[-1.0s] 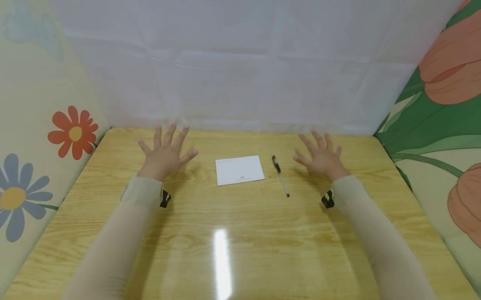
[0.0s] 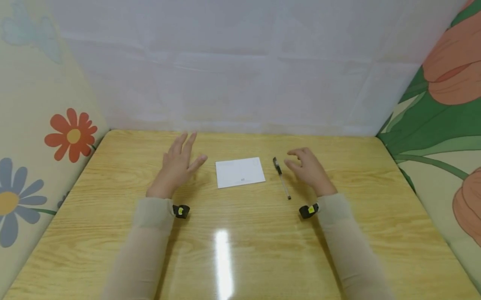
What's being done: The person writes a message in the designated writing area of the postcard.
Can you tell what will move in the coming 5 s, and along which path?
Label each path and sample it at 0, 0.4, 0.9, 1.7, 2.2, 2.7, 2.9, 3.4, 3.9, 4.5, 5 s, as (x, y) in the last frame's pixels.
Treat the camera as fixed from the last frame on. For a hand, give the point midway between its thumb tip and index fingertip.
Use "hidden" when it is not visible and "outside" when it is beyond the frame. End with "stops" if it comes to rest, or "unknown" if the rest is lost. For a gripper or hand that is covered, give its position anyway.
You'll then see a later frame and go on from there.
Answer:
clear pen with black grip: (283, 179) (283, 179) (283, 179) (282, 178) (283, 178) (284, 178) (283, 178) (281, 176) (274, 175) (264, 175) (256, 178)
pen cap with black clip: (275, 162) (275, 162) (275, 162) (275, 162) (275, 162) (272, 163) (271, 164) (268, 162) (261, 160) (251, 159) (241, 162)
left hand: (186, 143) (184, 145) (185, 149) (192, 157) (194, 160) (195, 161) (197, 161) (199, 161) (203, 162) (208, 164) (210, 165)
right hand: (270, 156) (268, 158) (266, 166) (263, 171) (264, 172) (264, 172) (263, 173) (260, 171) (254, 170) (245, 171) (237, 173)

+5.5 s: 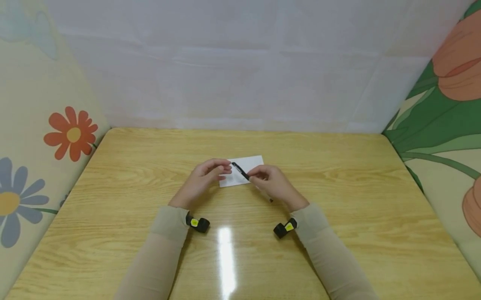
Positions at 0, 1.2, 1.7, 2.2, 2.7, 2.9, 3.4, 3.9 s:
clear pen with black grip: (253, 182) (248, 182) (248, 181) (249, 176) (251, 172) (252, 171) (256, 169) (260, 169)

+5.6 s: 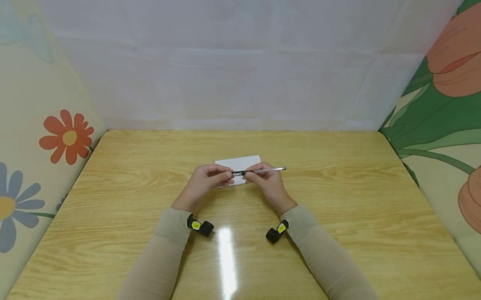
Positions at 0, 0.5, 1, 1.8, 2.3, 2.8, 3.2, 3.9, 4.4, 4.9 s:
clear pen with black grip: (256, 171) (255, 172) (255, 174) (272, 165) stops
pen cap with black clip: (234, 173) (232, 175) (232, 177) (212, 167) (213, 166) (205, 161) (196, 157) (187, 155) (181, 156) (181, 158)
left hand: (217, 173) (216, 174) (216, 175) (195, 169) (194, 168) (188, 163) (179, 158) (171, 155) (165, 156) (164, 157)
right hand: (230, 171) (229, 173) (229, 174) (244, 164) stops

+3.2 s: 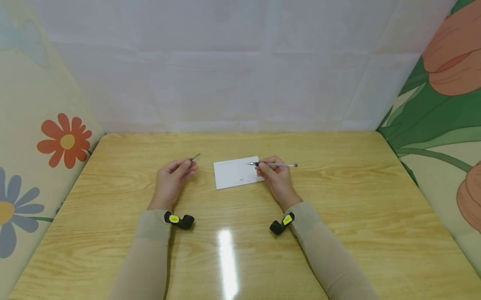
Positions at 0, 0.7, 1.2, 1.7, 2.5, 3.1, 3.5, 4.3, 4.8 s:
pen cap with black clip: (194, 158) (185, 157) (179, 158) (179, 160) (178, 164) stops
left hand: (177, 160) (169, 157) (163, 158) (162, 159) (161, 163) (159, 166) (159, 166) (159, 164) (170, 161)

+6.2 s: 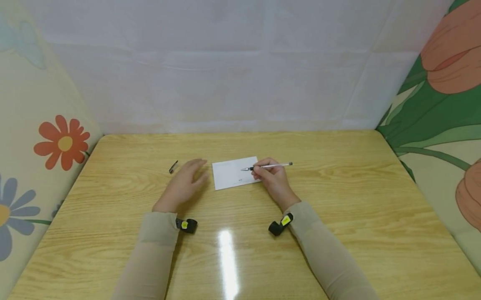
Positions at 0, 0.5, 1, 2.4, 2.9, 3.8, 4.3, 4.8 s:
clear pen with black grip: (267, 167) (266, 167) (266, 167) (256, 158) (250, 154) (241, 152) (240, 152) (237, 154)
left hand: (192, 167) (197, 171) (199, 173) (200, 175) unknown
right hand: (240, 166) (239, 166) (240, 167) (227, 159) (219, 153) (211, 154) (210, 155) (209, 157)

